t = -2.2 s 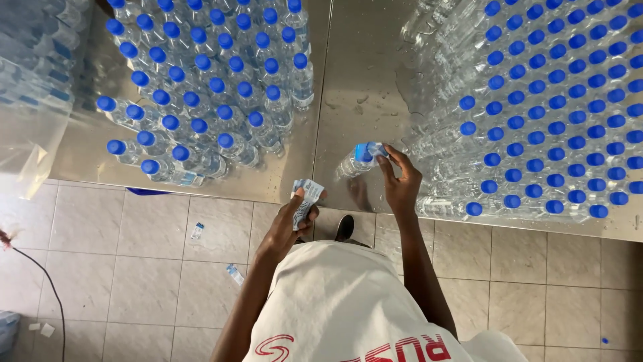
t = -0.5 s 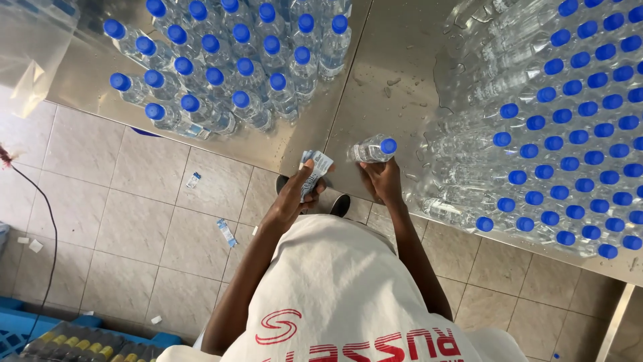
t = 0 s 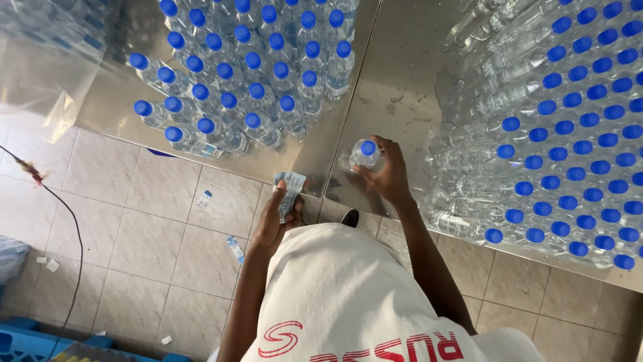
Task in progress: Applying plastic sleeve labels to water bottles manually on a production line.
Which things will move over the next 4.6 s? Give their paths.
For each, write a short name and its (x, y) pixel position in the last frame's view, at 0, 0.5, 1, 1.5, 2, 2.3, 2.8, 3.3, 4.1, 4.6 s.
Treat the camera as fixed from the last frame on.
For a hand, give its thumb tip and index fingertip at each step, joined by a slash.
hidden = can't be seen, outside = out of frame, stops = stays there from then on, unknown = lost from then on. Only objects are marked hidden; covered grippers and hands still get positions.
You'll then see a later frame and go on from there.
stack of sleeve labels: (288, 192) (289, 187) (343, 184) (350, 185) (351, 199) (348, 194) (330, 187) (318, 190) (303, 198) (296, 194)
blue-capped water bottle: (365, 154) (316, 125) stops
blue-capped water bottle: (460, 225) (460, 225) (453, 225) (374, 156) stops
plastic sleeve label: hidden hidden hidden hidden hidden (368, 188) (384, 156) (378, 158) (367, 160) (364, 158)
left hand: (280, 179)/(305, 196) (281, 175)/(309, 183) (342, 170)/(359, 187) (344, 164)/(367, 195) (355, 178)/(365, 204) (352, 179)/(358, 203) (324, 173)/(343, 194) (310, 175)/(331, 198) (294, 186)/(316, 207) (288, 181)/(311, 203)
right hand: (355, 169)/(374, 135) (343, 153)/(357, 118) (446, 237)/(471, 222) (368, 168)/(374, 139) (363, 194)/(368, 161) (385, 186)/(386, 165) (400, 153)/(402, 139) (379, 171)/(392, 147) (362, 172)/(383, 152) (360, 170)/(380, 154)

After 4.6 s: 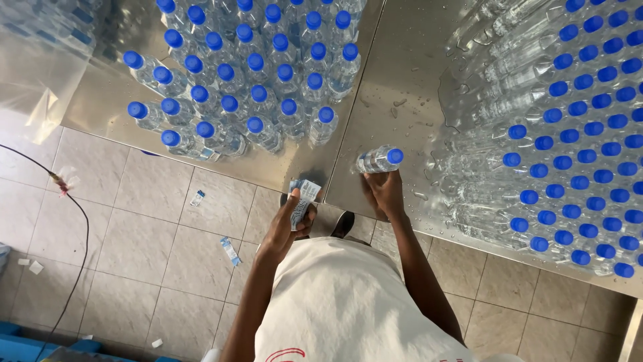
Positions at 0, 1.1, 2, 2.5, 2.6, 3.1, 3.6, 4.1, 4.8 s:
stack of sleeve labels: (302, 199) (274, 198) (350, 208) (379, 227) (374, 227) (376, 236) (390, 240) (368, 230) (361, 222)
blue-capped water bottle: (379, 160) (365, 107) (349, 99) stops
blue-capped water bottle: (475, 165) (475, 165) (468, 166) (397, 184) stops
plastic sleeve label: (369, 162) (363, 112) hidden hidden hidden hidden hidden hidden hidden
plastic sleeve label: hidden hidden hidden hidden hidden (390, 224) (404, 227) (426, 208) (411, 184)
left hand: (294, 186)/(317, 208) (263, 188)/(291, 190) (348, 196)/(368, 202) (377, 217)/(389, 230) (371, 217)/(385, 228) (373, 226)/(387, 240) (391, 226)/(405, 243) (364, 220)/(388, 221) (359, 212)/(380, 214)
right hand: (364, 173)/(384, 158) (346, 118)/(369, 85) (451, 175)/(482, 142) (388, 193)/(394, 162) (388, 193)/(391, 162) (392, 231)/(394, 213) (400, 235)/(402, 217) (444, 212)/(446, 199) (430, 185)/(432, 178)

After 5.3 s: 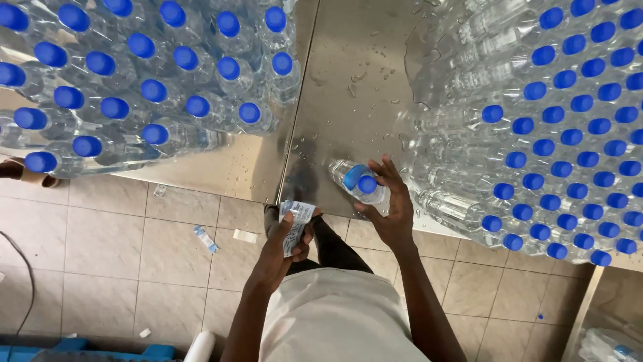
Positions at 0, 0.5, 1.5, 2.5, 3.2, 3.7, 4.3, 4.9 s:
stack of sleeve labels: (294, 223) (290, 242) (258, 243) (193, 227) (289, 211) (349, 210) (349, 222) (328, 206)
blue-capped water bottle: (353, 178) (355, 173) (355, 172) (221, 146) stops
blue-capped water bottle: (452, 120) (452, 120) (452, 120) (452, 120) (431, 128) (373, 167) (375, 183) (375, 183)
plastic sleeve label: (360, 181) (345, 171) (342, 170) hidden hidden hidden hidden hidden
plastic sleeve label: hidden hidden hidden hidden hidden hidden (368, 210) (388, 175)
left hand: (287, 207)/(314, 224) (279, 227)/(310, 246) (248, 229)/(280, 239) (180, 217)/(215, 206) (277, 203)/(314, 190) (342, 193)/(373, 203) (352, 205)/(368, 220) (325, 198)/(342, 215)
right hand: (356, 203)/(374, 177) (337, 187)/(361, 153) (331, 183)/(354, 158) (233, 153)/(201, 136) (456, 126)/(441, 103) (368, 186)/(366, 144) (369, 214)/(379, 184) (401, 174)/(405, 162)

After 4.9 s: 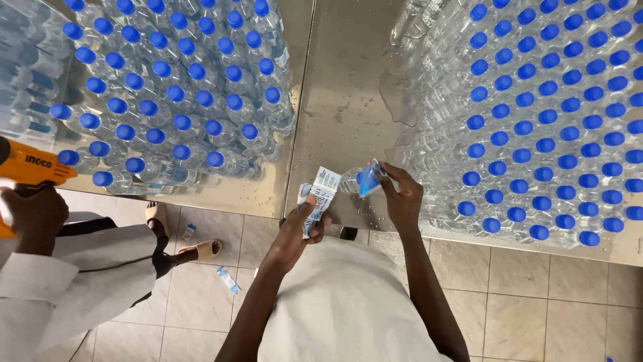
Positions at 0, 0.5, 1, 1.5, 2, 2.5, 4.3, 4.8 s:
stack of sleeve labels: (316, 202) (308, 207) (300, 213) (284, 214) (252, 218) (135, 251) (212, 211) (291, 208)
blue-capped water bottle: (357, 181) (357, 181) (357, 181) (360, 180) (353, 183) (308, 200) (186, 179) (186, 179)
blue-capped water bottle: (442, 207) (442, 207) (442, 207) (442, 207) (442, 207) (442, 207) (425, 202) (371, 194)
plastic sleeve label: (370, 178) (360, 180) (350, 182) (350, 182) (344, 188) (301, 202) hidden hidden
left hand: (312, 193)/(330, 211) (301, 200)/(323, 207) (294, 209)/(315, 209) (279, 211)/(301, 212) (250, 222)/(265, 219) (136, 255)/(148, 242) (218, 209)/(222, 187) (291, 204)/(303, 199)
right hand: (381, 176)/(381, 165) (356, 199)/(373, 173) (348, 195)/(369, 164) (347, 193)/(364, 179) (357, 198)/(398, 156) (316, 213)/(310, 188) (425, 216)/(429, 193) (368, 208)/(364, 185)

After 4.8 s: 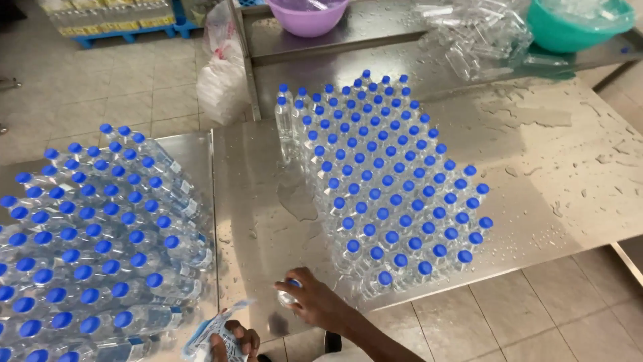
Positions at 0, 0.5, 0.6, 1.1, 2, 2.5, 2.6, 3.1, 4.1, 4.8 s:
stack of sleeve labels: (216, 338) (215, 332) (222, 327) (242, 326) (190, 347) (195, 347) (193, 348) (186, 356) (181, 357) outside
blue-capped water bottle: (288, 293) (260, 285) (263, 287) (265, 289) (265, 289) (265, 289) (267, 288) (280, 286) (280, 285) (188, 350)
plastic sleeve label: hidden hidden hidden (258, 297) (265, 280) (271, 287) (269, 290) (277, 291) (276, 290) (190, 353)
left hand: (215, 334)/(228, 324) (214, 337)/(223, 325) (218, 333)/(225, 322) (245, 312)/(251, 322) (200, 340)/(214, 322) (203, 341)/(218, 321) (201, 342)/(218, 322) (193, 348)/(209, 326) (189, 349)/(204, 333) outside
right hand: (292, 307)/(276, 287) (266, 303)/(246, 282) (263, 298)/(250, 277) (263, 302)/(267, 285) (274, 289)/(272, 274) (270, 304)/(280, 270) (272, 304)/(282, 268) (282, 300)/(289, 276) (279, 305)/(290, 279) (203, 360)/(189, 331)

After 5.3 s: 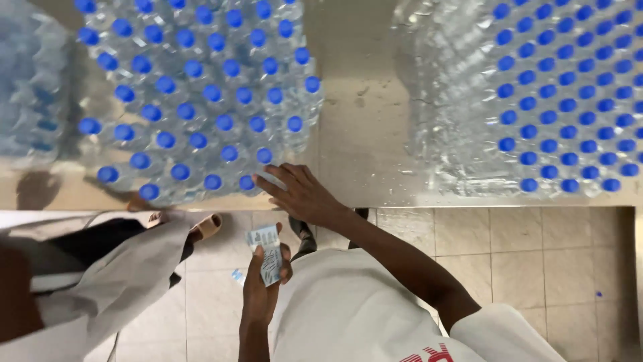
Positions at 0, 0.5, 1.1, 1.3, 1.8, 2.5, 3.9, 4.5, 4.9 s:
stack of sleeve labels: (266, 251) (349, 218) (398, 190) (390, 187) (387, 183) (356, 179) (348, 178) (347, 182) (344, 185)
blue-capped water bottle: (255, 185) (268, 182) stops
blue-capped water bottle: (488, 185) (498, 182) (390, 153) (388, 149) (387, 149) (387, 149) (387, 149) (382, 150) (378, 153)
plastic sleeve label: hidden hidden hidden hidden (401, 179) (400, 145) (387, 148) (379, 152) (370, 157)
left hand: (260, 247)/(280, 227) (345, 213)/(358, 205) (408, 181)/(408, 182) (401, 179)/(398, 185) (401, 173)/(396, 184) (360, 174)/(363, 178) (354, 174)/(352, 177) (352, 179)/(351, 182) (348, 183)/(350, 186)
right hand: (279, 191)/(263, 175) (478, 154)/(499, 142) (389, 165)/(393, 145) (390, 158)/(390, 134) (406, 168)/(404, 153) (414, 133)/(411, 127) (408, 149)/(409, 141) (387, 166)/(401, 131) (377, 163)/(381, 144)

